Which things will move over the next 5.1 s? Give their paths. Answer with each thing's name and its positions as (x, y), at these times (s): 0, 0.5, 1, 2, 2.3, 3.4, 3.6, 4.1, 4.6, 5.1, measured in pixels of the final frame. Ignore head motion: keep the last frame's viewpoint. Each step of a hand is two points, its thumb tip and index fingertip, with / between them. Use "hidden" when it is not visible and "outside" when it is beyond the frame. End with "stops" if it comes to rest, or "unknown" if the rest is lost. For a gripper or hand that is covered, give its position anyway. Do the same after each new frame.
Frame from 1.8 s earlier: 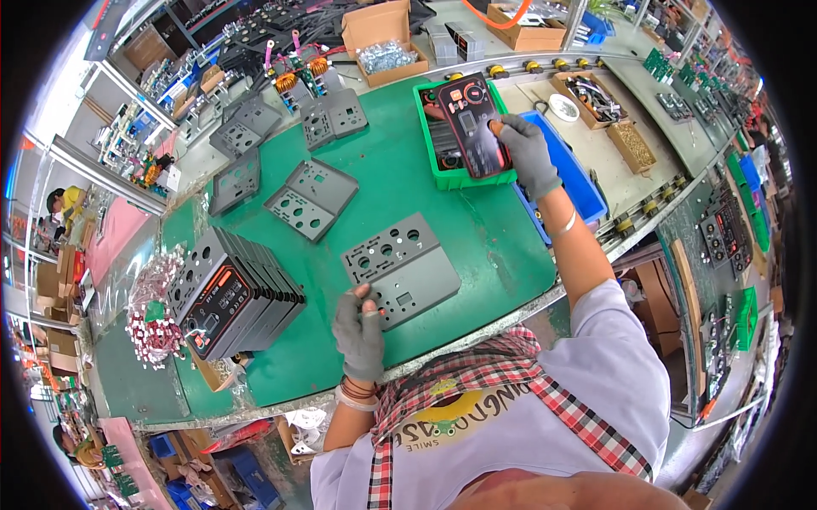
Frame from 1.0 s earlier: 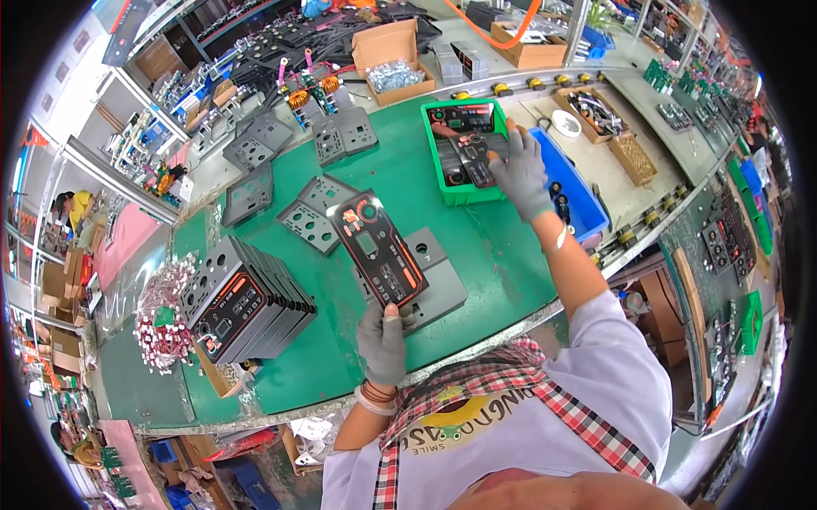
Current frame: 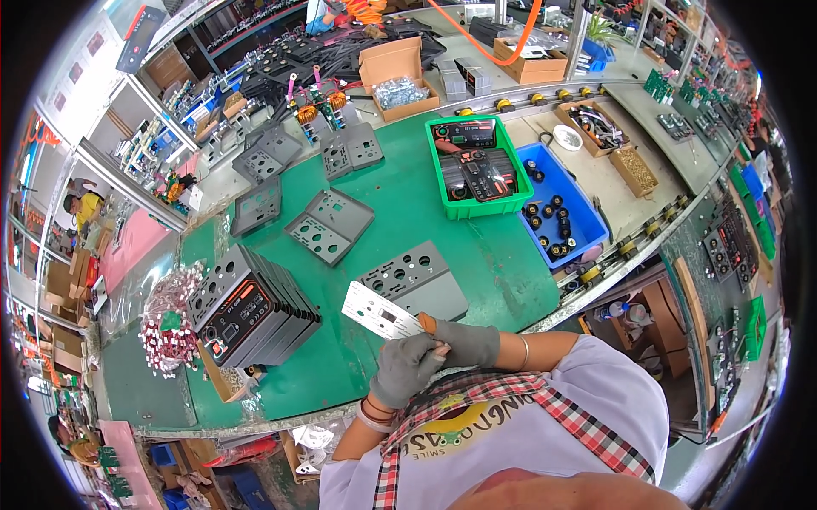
black and orange faceplate sticker: (386, 315) (404, 365) (419, 317) (436, 365) (434, 353) (422, 316) stops
white sticker backing paper: hidden (366, 374) (301, 486) hidden hidden hidden hidden hidden hidden hidden
left hand: (445, 352)/(434, 351) (344, 386)/(336, 380) (307, 481)/(301, 484) (397, 387)/(398, 396) (391, 378)/(393, 388) (388, 338)/(385, 349) stops
right hand: (418, 361)/(395, 335) (426, 371)/(395, 362) (454, 319)/(422, 307) (487, 367)/(445, 354) (483, 367)/(454, 316) (464, 292)/(475, 294) stops

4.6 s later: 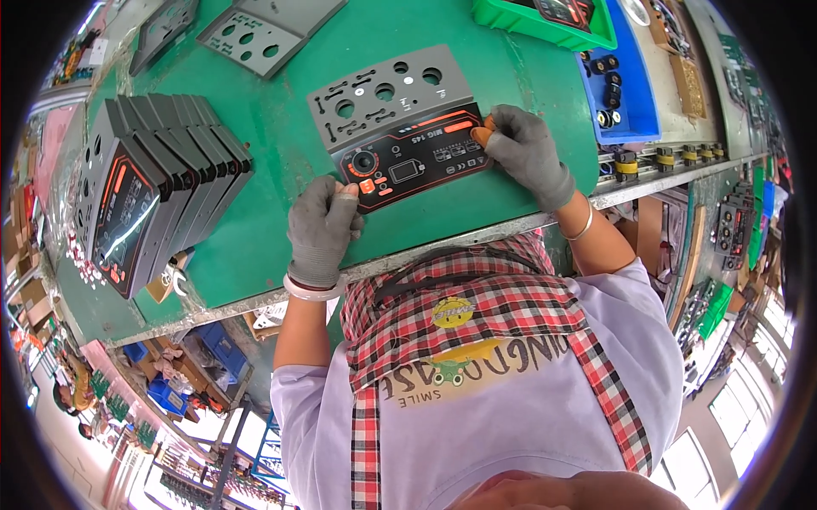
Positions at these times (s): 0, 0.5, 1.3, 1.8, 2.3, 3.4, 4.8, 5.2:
gray metal panel with holes: (268, 28) (268, 28) (266, 23) (340, 72) (400, 126) (395, 116) stops
black and orange faceplate sticker: (564, 10) (564, 10) (564, 10) (564, 10) (564, 10) (377, 118) (359, 266) (411, 180)
white sticker backing paper: hidden hidden hidden hidden hidden hidden (303, 266) (269, 313)
left hand: (355, 185)/(349, 203) (350, 186)/(347, 205) (357, 185)/(338, 181) (325, 189)/(290, 149) (366, 176)/(324, 154) (410, 212)/(393, 209) (273, 284)/(267, 282) (259, 332)/(255, 332)
right hand: (476, 133)/(485, 135) (472, 137)/(491, 139) (300, 59)/(292, 42) outside (445, 83)/(465, 69) (410, 139)/(395, 97) (416, 269)/(378, 236) (461, 217)/(407, 178)

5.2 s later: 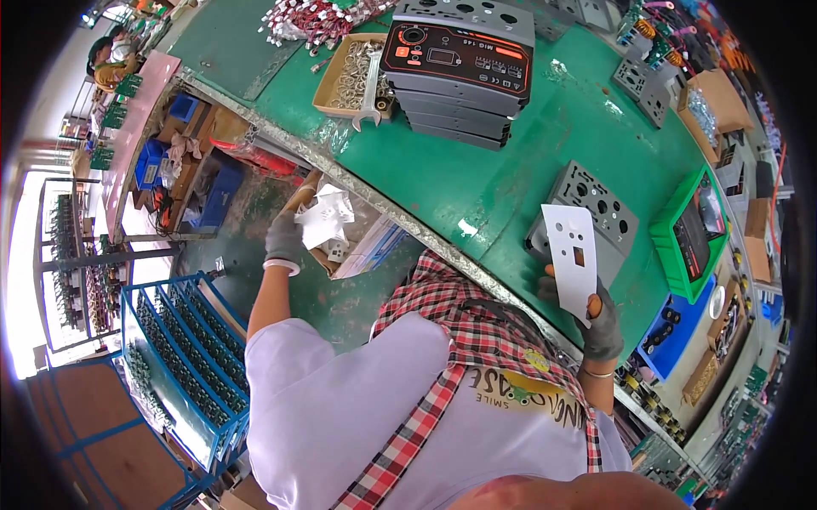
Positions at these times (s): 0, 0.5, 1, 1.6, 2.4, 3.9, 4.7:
black and orange faceplate sticker: (571, 261) (574, 280) (552, 304) (580, 275) (572, 252) stops
left hand: (298, 220)/(294, 216) (379, 243)/(373, 242) (504, 279)/(486, 281) (529, 252)/(509, 257) (533, 228)/(514, 230) (530, 223)/(515, 229) (514, 244)/(516, 202)
right hand: (600, 298)/(564, 259) (569, 332)/(575, 275) (547, 351)/(563, 307) (628, 311)/(620, 290) (604, 279)/(605, 293) (600, 277)/(601, 282) (579, 111)/(581, 90)

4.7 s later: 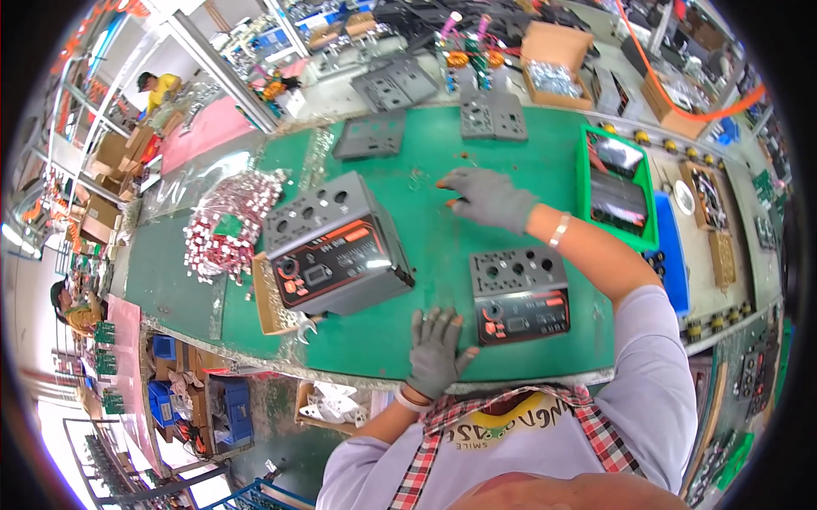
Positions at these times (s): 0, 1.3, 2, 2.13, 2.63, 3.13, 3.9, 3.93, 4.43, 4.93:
gray metal panel with holes: (371, 134) (547, 307) (526, 293) (527, 293) (527, 295) (525, 286) stops
black and orange faceplate sticker: hidden hidden hidden hidden hidden hidden (617, 194) (617, 194) (653, 182) (534, 296)
left hand: (477, 345)/(457, 315) (498, 322)/(492, 289) (498, 296)/(470, 270) (495, 296)/(468, 268) (500, 305)/(475, 283) (479, 298)/(467, 279) (468, 312)/(466, 301) (467, 311)/(466, 301) (468, 312)/(466, 301) (567, 361)/(555, 346)
right hand: (455, 205)/(446, 185) (597, 332)/(588, 297) (567, 311)/(572, 271) (566, 312)/(569, 272) (568, 301)/(572, 271) (615, 238)/(622, 208) (633, 209)/(636, 203) (633, 209)/(635, 203) (671, 189)/(672, 178) (571, 302)/(524, 300)

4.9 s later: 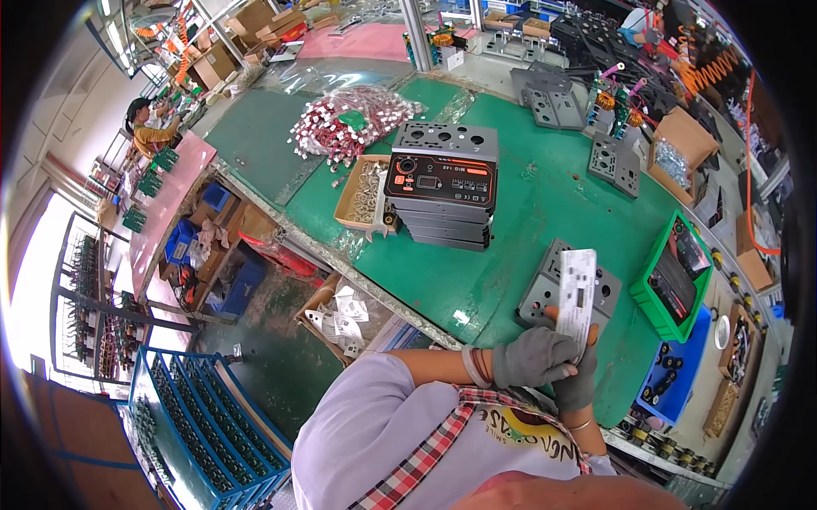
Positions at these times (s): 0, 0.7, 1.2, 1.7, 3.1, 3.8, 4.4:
black and orange faceplate sticker: (576, 303) (547, 328) (541, 326) (553, 328) (556, 320) stops
white sticker backing paper: hidden (527, 353) (321, 310) (328, 314) hidden hidden hidden
left hand: (572, 377)/(570, 357) (509, 345)/(512, 332) (309, 322)/(304, 321) (353, 337)/(344, 334) (520, 303)/(502, 302) stops
right hand: (602, 325)/(565, 305) (543, 370)/(538, 329) (561, 362)/(535, 329) (562, 369)/(551, 328) (591, 342)/(592, 352) stops

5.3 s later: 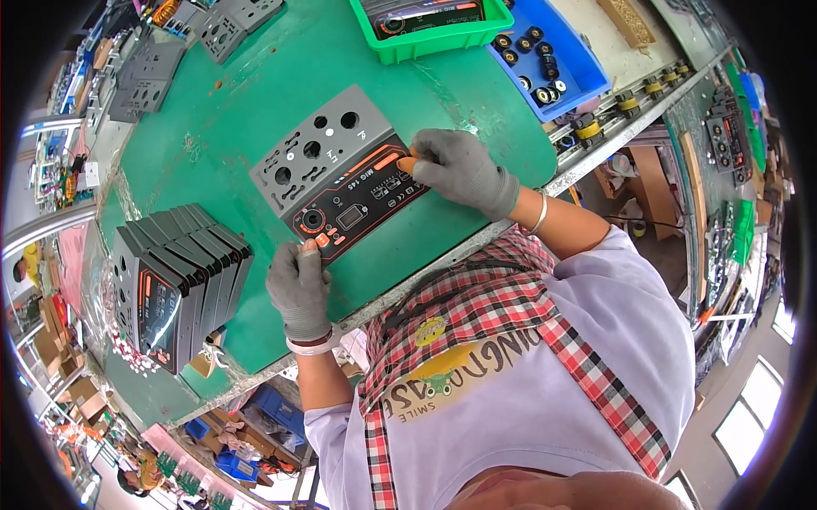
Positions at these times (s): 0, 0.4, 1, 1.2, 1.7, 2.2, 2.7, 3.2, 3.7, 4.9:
gray metal panel with holes: (332, 168) (332, 168) (332, 176) (333, 174) (288, 158) (268, 159) (233, 170) (198, 154) (184, 150) (184, 150)
gray metal panel with holes: (237, 23) (237, 23) (237, 23) (237, 23) (237, 23) (237, 23) (237, 23) (237, 23) (237, 23) (341, 175)
black and orange faceplate sticker: (357, 200) (358, 202) (348, 213) (343, 208) (298, 191) (265, 193) (237, 198) (201, 177) (181, 171) (181, 171)
stack of labeled gray panels: (176, 283) (176, 283) (176, 283) (176, 283) (176, 283) (176, 283) (165, 270) (135, 233) (125, 233) (125, 233)
left hand: (309, 239)/(314, 258) (309, 241)/(315, 260) (323, 236)/(307, 229) (316, 227)/(312, 225) (285, 203)/(283, 208) (253, 307)/(254, 290) (207, 310)/(214, 290) (182, 259)/(173, 265) (190, 266)/(186, 261) (328, 217)/(291, 204)
right hand: (414, 164)/(429, 159) (408, 169)/(427, 162) (395, 175)/(388, 124) (391, 171)/(400, 116) (340, 139)/(343, 97) (323, 130)/(328, 92) (278, 145)/(281, 110) (229, 138)/(240, 111) (220, 80)/(224, 67) (337, 82)/(345, 61)

